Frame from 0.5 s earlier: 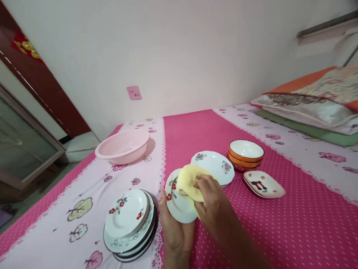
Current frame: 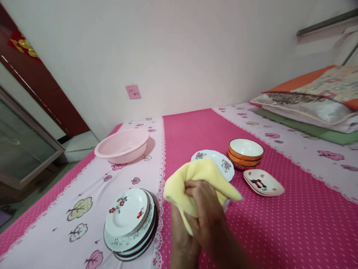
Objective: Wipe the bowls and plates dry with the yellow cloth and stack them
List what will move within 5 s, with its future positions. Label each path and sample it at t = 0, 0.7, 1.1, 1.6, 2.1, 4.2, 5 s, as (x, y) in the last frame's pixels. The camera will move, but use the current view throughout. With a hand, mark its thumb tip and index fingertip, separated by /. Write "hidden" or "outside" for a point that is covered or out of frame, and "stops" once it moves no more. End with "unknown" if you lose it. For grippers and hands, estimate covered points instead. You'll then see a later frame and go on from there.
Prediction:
yellow cloth: (196, 182) (206, 197) (211, 228) (190, 210) (210, 223) (195, 233) (189, 231)
small white plate with red flowers: (187, 200) (194, 207) (192, 231) (174, 193) (187, 218) (211, 160) (212, 162)
right hand: (187, 204)/(183, 197) (201, 191)/(197, 179) (197, 207)/(196, 200) (188, 192)/(186, 187) (199, 207)/(196, 200) (180, 206)/(182, 204) (186, 210)/(185, 203)

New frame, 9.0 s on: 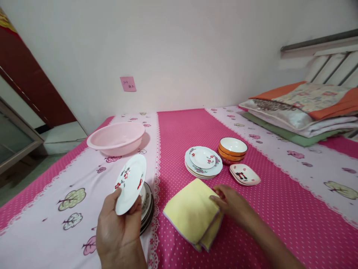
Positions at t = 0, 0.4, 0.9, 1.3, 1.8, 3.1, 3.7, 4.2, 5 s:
yellow cloth: (194, 213) (194, 214) (190, 212) (193, 213) (198, 198) (193, 204) (200, 184) (201, 187) (198, 184)
small white plate with red flowers: (130, 184) (128, 185) (129, 184) (145, 182) (167, 186) (175, 186) (185, 197) (176, 188) (194, 208)
left hand: (127, 189)/(117, 194) (122, 189)/(112, 196) (124, 191)/(115, 193) (135, 184)/(132, 180) (151, 178)/(155, 169) (158, 181)/(168, 168) (180, 176)/(191, 176) (157, 176)/(171, 169) (201, 190)/(199, 188)
right hand: (213, 196)/(213, 193) (213, 200)/(217, 200) (203, 197)/(206, 192) (210, 200)/(209, 190) (199, 179)/(199, 173) (191, 188)/(188, 185) (199, 183)/(191, 179) (207, 203)/(201, 200) (201, 201)/(197, 177)

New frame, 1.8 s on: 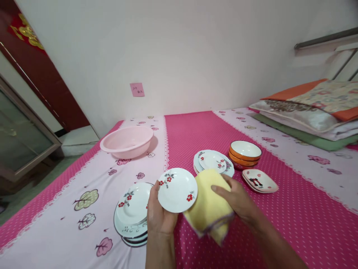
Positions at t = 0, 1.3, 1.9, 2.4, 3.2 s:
yellow cloth: (209, 204) (204, 210) (212, 189) (213, 192) (210, 189)
small white plate with red flowers: (177, 190) (187, 189) (198, 201) (188, 192) (210, 213)
left hand: (161, 181)/(165, 172) (169, 184)/(178, 172) (191, 180)/(202, 180) (167, 179)/(181, 172) (214, 195)/(211, 194)
right hand: (211, 184)/(209, 178) (202, 193)/(199, 189) (211, 188)/(202, 183) (220, 209)/(213, 206) (214, 207)/(209, 182)

